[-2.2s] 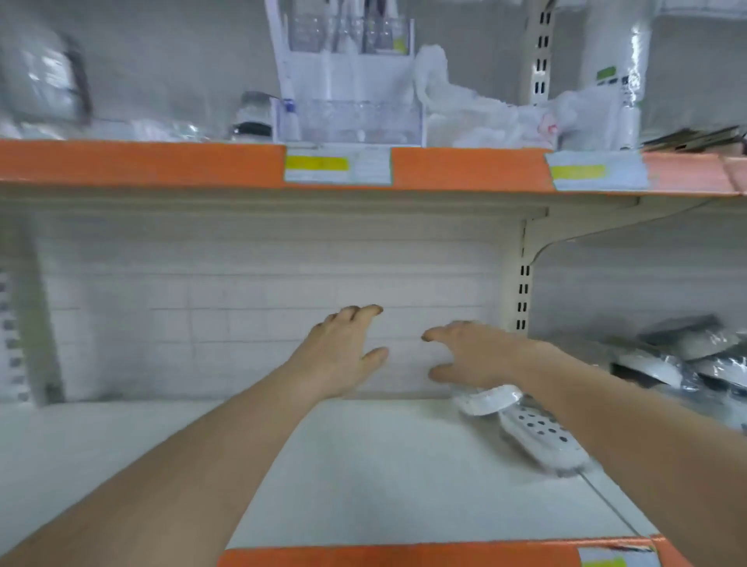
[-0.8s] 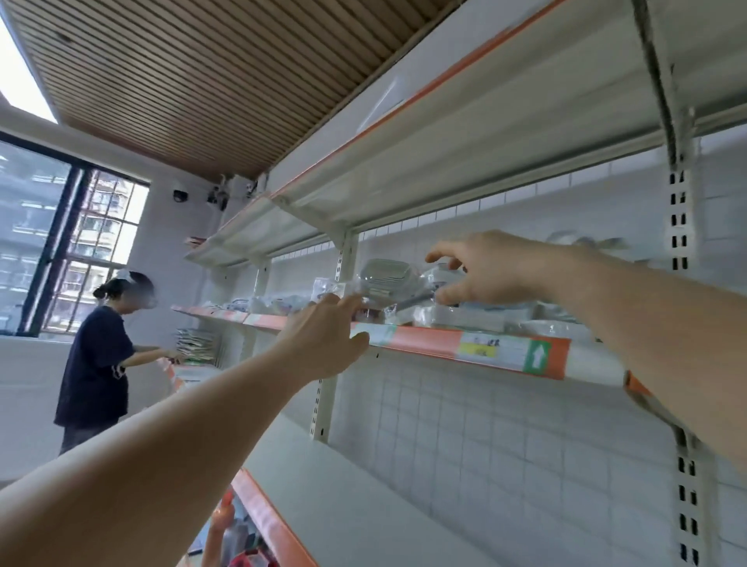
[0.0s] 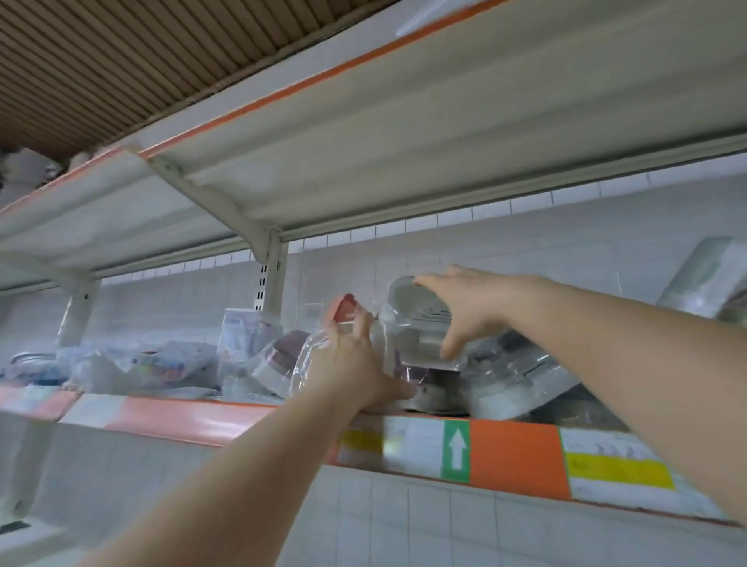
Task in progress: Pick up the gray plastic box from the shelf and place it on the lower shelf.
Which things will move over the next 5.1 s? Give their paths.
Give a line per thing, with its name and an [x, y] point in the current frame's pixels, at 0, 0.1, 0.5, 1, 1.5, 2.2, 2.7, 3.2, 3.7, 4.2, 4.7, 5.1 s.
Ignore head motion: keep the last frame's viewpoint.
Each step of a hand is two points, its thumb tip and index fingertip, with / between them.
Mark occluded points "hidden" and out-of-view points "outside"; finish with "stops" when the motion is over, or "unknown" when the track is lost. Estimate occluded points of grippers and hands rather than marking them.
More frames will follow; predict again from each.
purple and white soap box: [333, 357] [324, 359] [333, 323] [489, 268] hidden hidden hidden hidden hidden hidden hidden hidden
gray-green and white soap box: [420, 310] [414, 317] [414, 289] [597, 237] hidden hidden hidden hidden hidden hidden hidden hidden
left hand: [417, 383]/[374, 310] [402, 380]/[369, 318] [379, 336]/[328, 276] [542, 302]/[448, 211] unknown
right hand: [439, 358]/[409, 274] [430, 375]/[404, 285] [412, 315]/[417, 269] [647, 278]/[615, 189] unknown

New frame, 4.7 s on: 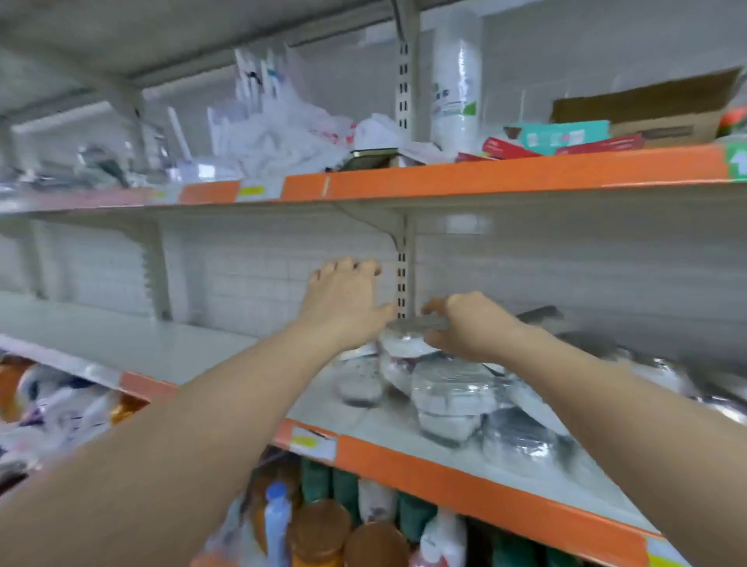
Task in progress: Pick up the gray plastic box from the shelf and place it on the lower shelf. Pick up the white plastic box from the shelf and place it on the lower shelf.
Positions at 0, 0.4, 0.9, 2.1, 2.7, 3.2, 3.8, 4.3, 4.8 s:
gray-green and white soap box: [15, 195] [15, 195] [15, 195] [15, 195] [18, 187] outside outside [68, 277] [281, 289]
gray-green and white soap box: hidden hidden hidden outside [16, 198] outside outside outside [324, 335]
left hand: [396, 297]/[382, 260] [81, 240]/[73, 202] outside outside [21, 197]/[21, 185] outside outside [78, 287]/[91, 255] [279, 294]/[289, 264]
right hand: [420, 330]/[415, 303] [127, 238]/[134, 210] [19, 182]/[26, 163] outside/[5, 187] [18, 200]/[31, 195] outside outside outside [301, 312]/[328, 337]

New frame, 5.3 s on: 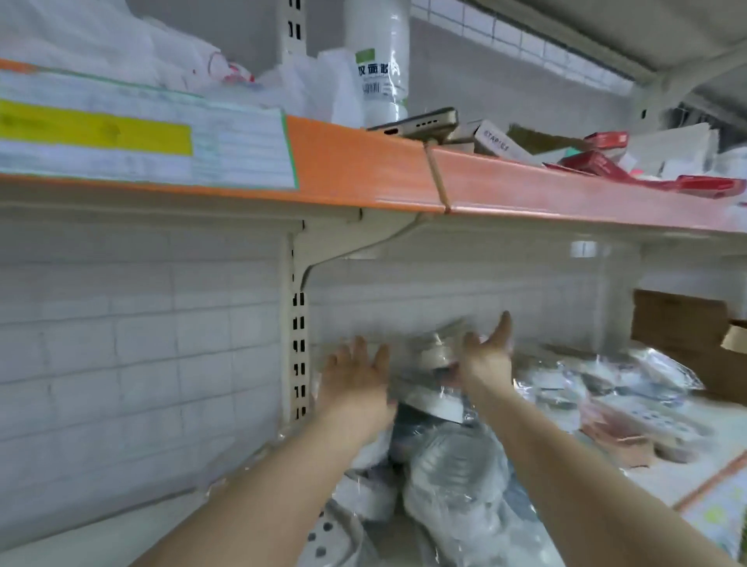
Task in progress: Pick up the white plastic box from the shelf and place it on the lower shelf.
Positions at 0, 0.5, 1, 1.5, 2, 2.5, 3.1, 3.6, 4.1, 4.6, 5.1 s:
left hand: [389, 396]/[382, 341] [288, 365]/[287, 321] unknown
right hand: [458, 343]/[488, 318] [430, 358]/[439, 333] unknown

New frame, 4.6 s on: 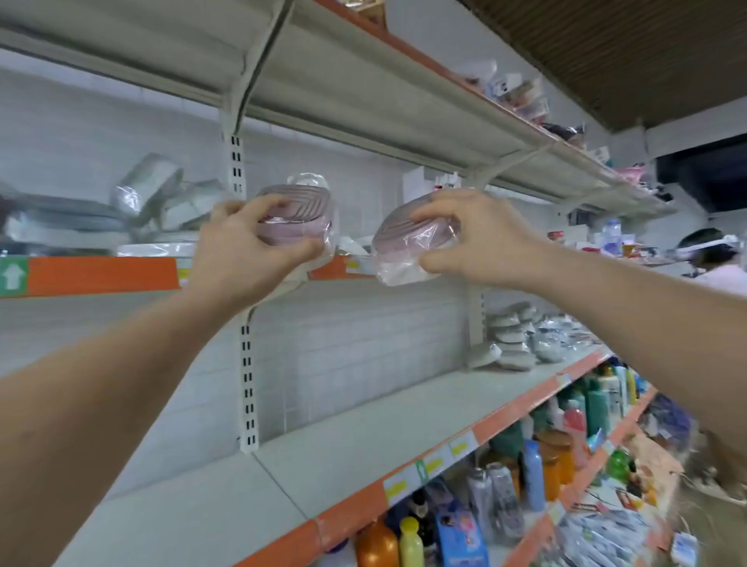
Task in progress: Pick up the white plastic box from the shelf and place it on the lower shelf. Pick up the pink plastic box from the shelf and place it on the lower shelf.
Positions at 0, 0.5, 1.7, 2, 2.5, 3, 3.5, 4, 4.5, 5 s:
purple and white soap box: [296, 219] [510, 284] [541, 303] [525, 299] [525, 303] [534, 304] hidden hidden hidden hidden
purple and white soap box: [414, 240] [591, 283] [575, 312] [554, 298] [532, 300] [547, 296] hidden hidden hidden hidden
left hand: [331, 244]/[298, 199] [528, 302]/[499, 272] [546, 310]/[529, 298] [530, 303]/[513, 294] [522, 301]/[502, 295] [520, 311]/[503, 300] [519, 307]/[500, 286] [439, 280]/[409, 256] [184, 254]/[121, 218] unknown
right hand: [423, 254]/[400, 213] [593, 291]/[576, 262] [575, 313]/[569, 303] [553, 302]/[546, 293] [520, 303]/[512, 292] [522, 312]/[509, 303] [522, 309]/[505, 298] [459, 245]/[440, 224] [241, 223]/[206, 190] outside

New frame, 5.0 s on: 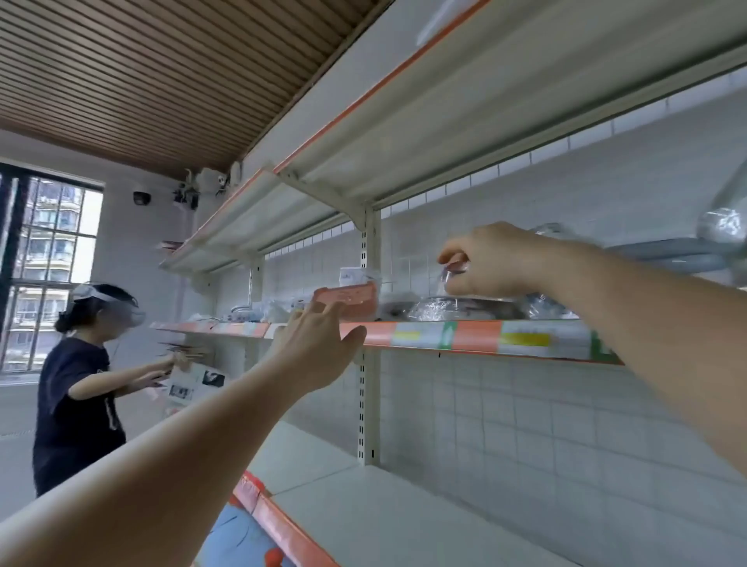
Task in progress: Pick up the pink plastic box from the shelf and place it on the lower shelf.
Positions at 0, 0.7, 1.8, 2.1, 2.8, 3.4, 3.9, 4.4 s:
pink soap box: [348, 302] [356, 302] [373, 290] [367, 287] [532, 257] hidden hidden hidden
purple and white soap box: [471, 286] [471, 286] [455, 283] [474, 264] [712, 164] hidden hidden hidden
left hand: [362, 323]/[349, 302] [356, 313]/[351, 309] [385, 294]/[367, 251] [371, 273]/[367, 266] [518, 218]/[523, 199] unknown
right hand: [441, 282]/[430, 256] [397, 277]/[392, 270] [439, 314]/[459, 265] [456, 284]/[465, 248] [737, 200]/[670, 99] unknown

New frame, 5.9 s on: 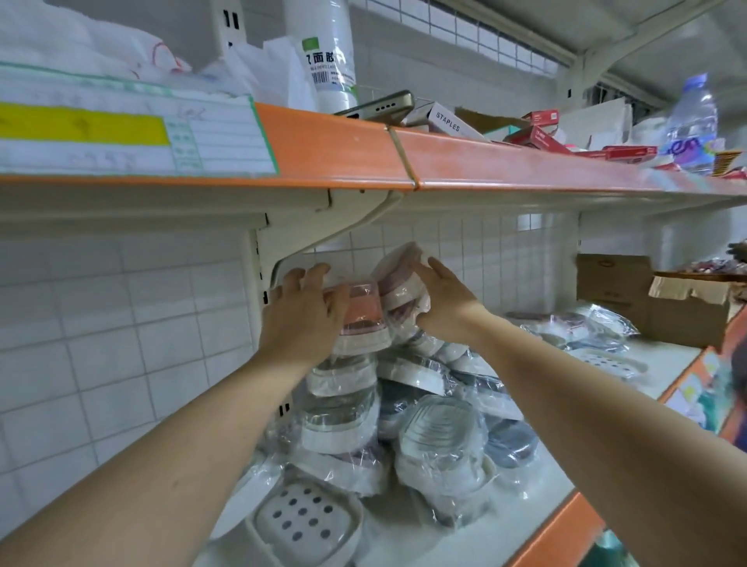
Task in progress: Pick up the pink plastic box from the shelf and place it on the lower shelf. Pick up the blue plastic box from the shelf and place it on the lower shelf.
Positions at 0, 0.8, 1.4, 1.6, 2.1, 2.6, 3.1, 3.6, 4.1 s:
pink soap box: [356, 316] [238, 398] hidden hidden hidden hidden hidden hidden hidden
purple and white soap box: [398, 268] [320, 315] hidden hidden hidden hidden hidden hidden hidden
right hand: [422, 312]/[410, 254] outside unknown

